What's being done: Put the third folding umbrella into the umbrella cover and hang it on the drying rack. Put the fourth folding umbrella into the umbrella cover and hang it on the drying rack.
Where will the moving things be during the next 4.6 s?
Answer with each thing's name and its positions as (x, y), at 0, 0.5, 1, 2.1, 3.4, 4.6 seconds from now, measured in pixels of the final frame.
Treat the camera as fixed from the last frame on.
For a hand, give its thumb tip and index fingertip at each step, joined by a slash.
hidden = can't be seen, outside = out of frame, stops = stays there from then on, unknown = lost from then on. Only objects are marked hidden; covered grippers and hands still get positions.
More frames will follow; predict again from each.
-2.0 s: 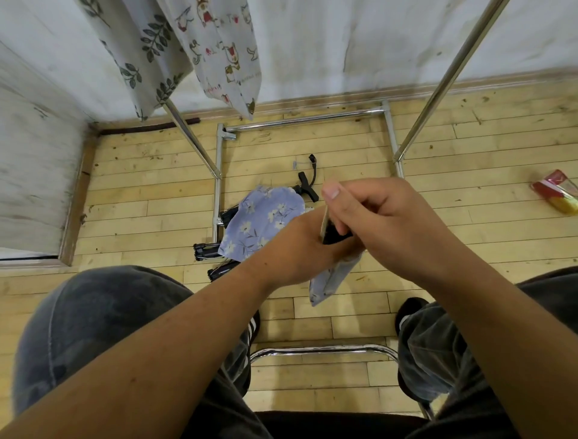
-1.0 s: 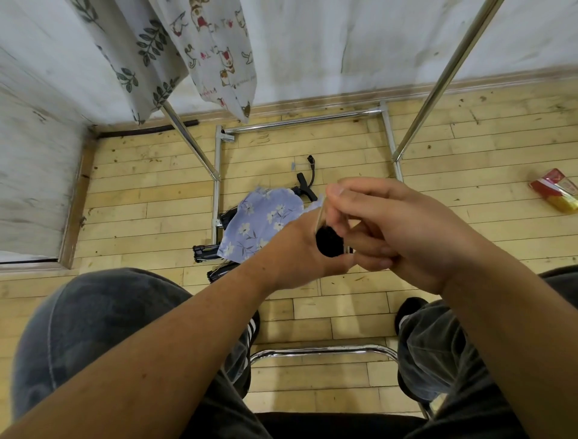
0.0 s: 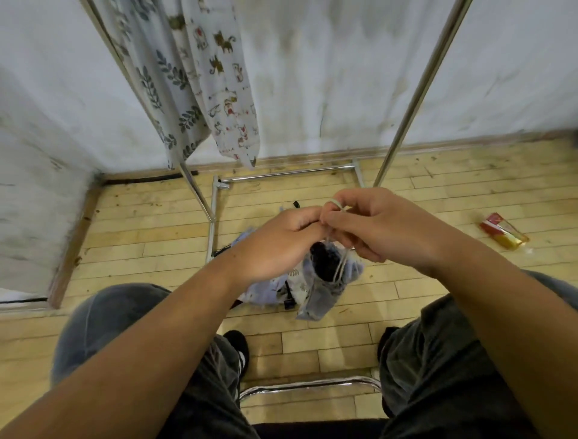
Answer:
blue large-flower drawstring bag containing a black pump: (325, 282) (320, 247) (314, 194) outside (262, 4) (262, 4)
left hand: (329, 223)/(345, 240) (334, 105)/(353, 155) outside/(336, 17) outside outside (248, 145)/(252, 151)
right hand: (322, 214)/(330, 232) (341, 106)/(341, 124) outside outside outside (298, 163)/(306, 184)

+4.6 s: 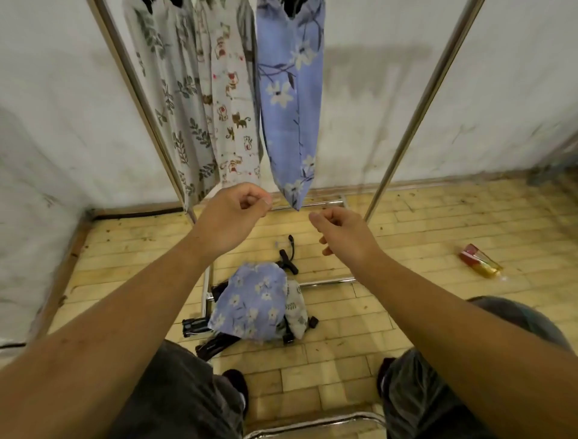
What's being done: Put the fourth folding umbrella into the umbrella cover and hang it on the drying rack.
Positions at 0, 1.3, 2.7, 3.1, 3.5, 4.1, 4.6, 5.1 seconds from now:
light blue small-flower drawstring bag: (251, 301) (253, 294) (268, 265) (297, 275) (328, 326) (320, 255) (313, 260) (312, 266)
left hand: (270, 197)/(273, 202) (279, 333)/(280, 330) (263, 255)/(264, 251) (288, 261)/(286, 255) (331, 295)/(329, 299) (294, 256)/(277, 240) (297, 272)/(301, 257) (300, 253)/(303, 256)
right hand: (312, 211)/(318, 229) (317, 291)/(316, 294) (311, 302)/(312, 307) (317, 270)/(318, 297) (315, 279)/(313, 296) (349, 258)/(324, 254) (339, 254)/(317, 244) (340, 268)/(331, 269)

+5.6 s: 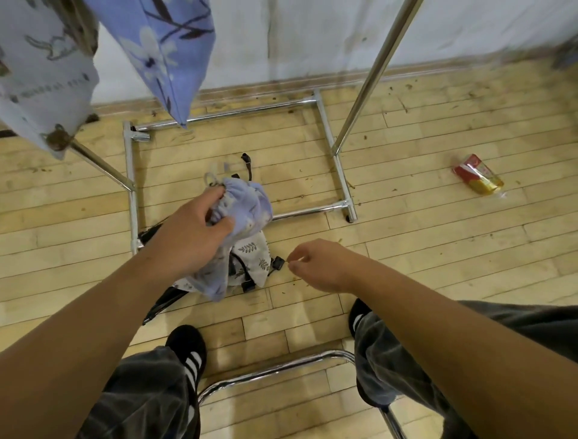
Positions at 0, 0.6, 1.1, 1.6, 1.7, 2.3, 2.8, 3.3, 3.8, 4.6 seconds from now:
light blue small-flower drawstring bag: (235, 226) (270, 202) (296, 183) (297, 172) (295, 172) (286, 172) (278, 173) (237, 195) (216, 215) (248, 217)
small thin stick: hidden hidden hidden hidden hidden (352, 224) (360, 215) (327, 175) (224, 130) (260, 147)
left hand: (234, 213)/(229, 179) (271, 192)/(261, 154) (294, 171)/(285, 135) (300, 154)/(284, 123) unknown
right hand: (287, 260)/(287, 259) (372, 184)/(363, 188) (383, 187)/(376, 192) (367, 219)/(356, 209) (363, 217)/(354, 208) (359, 227)/(358, 224) (360, 216)/(358, 217) (326, 169)/(325, 167) (237, 105)/(242, 118) (251, 120)/(265, 138)

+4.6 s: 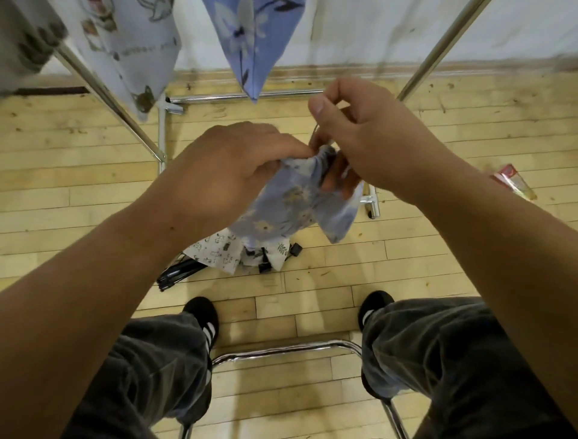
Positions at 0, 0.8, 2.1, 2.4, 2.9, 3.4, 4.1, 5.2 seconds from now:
light blue small-flower drawstring bag: (294, 199) (290, 176) (299, 182) (308, 185) (307, 190) (295, 190) (295, 184) (291, 215)
left hand: (277, 153)/(305, 150) (266, 177)/(277, 172) (283, 254)/(296, 258) (285, 246)/(300, 248) (256, 205)/(271, 191) (272, 220)/(254, 138) (244, 176)/(263, 164) (208, 210)/(203, 196)
right hand: (313, 102)/(319, 123) (316, 176)/(328, 145) (345, 166)/(332, 171) (352, 145)/(334, 159) (344, 145)/(326, 146) (339, 175)/(318, 148) (332, 144)/(329, 170) (304, 173)/(314, 204)

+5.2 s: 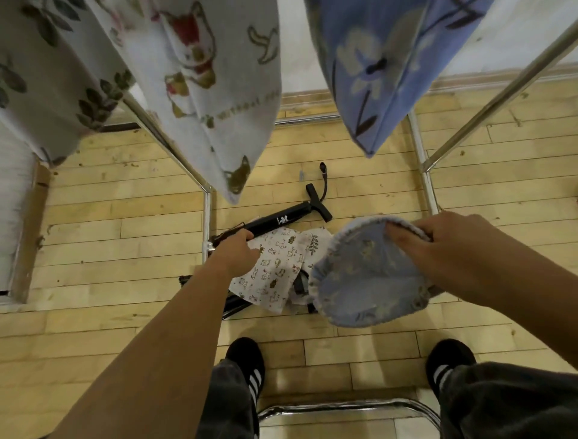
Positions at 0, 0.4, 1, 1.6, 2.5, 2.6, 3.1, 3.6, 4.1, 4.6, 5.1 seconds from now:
light blue small-flower drawstring bag: (370, 272) (338, 287) (354, 300) (369, 300) (427, 336) (433, 340) (458, 380) (458, 336) (422, 311) (421, 307) (408, 334)
black hand pump with white logo: (269, 223) (287, 213) (291, 209) (307, 205) hidden hidden hidden hidden hidden hidden hidden
left hand: (257, 247)/(251, 231) (254, 248)/(245, 224) (255, 246)/(245, 229) (260, 244)/(246, 235) (252, 343)/(239, 310) (242, 380)/(234, 340) outside/(216, 404) outside outside outside outside/(245, 419)
right hand: (387, 220)/(400, 259) (360, 243)/(379, 283) (365, 261)/(395, 292) (389, 257)/(418, 296) (454, 279)/(466, 308) (471, 289)/(479, 315) (494, 311)/(520, 370) (480, 292)/(491, 334) (481, 280)/(485, 319) (450, 286)/(459, 324) (440, 300)/(409, 298)

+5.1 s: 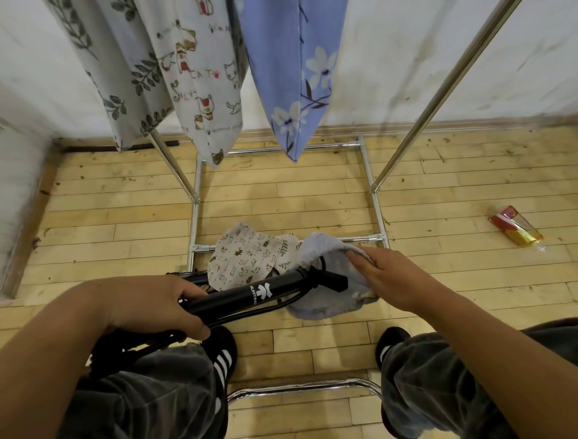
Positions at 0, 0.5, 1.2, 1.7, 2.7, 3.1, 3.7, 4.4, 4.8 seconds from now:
light blue small-flower drawstring bag: (332, 276) (325, 260) (318, 247) (310, 238) (298, 224) (294, 225) (293, 252) (292, 246) (286, 245)
black hand pump with white logo: (226, 303) (248, 294) (276, 286) (275, 298) (292, 259) (297, 257) (326, 230) (320, 233) (329, 228)
left hand: (213, 331)/(222, 318) (248, 310)/(257, 296) (277, 292)/(298, 256) (291, 291)/(308, 267) (293, 219)/(314, 248) unknown
right hand: (348, 249)/(336, 256) (344, 243)/(337, 257) (322, 236)/(323, 266) (303, 246)/(298, 275) (284, 277)/(280, 241) (283, 286)/(289, 234) (313, 240)/(315, 231) (311, 232)/(318, 227) (319, 221)/(324, 215)

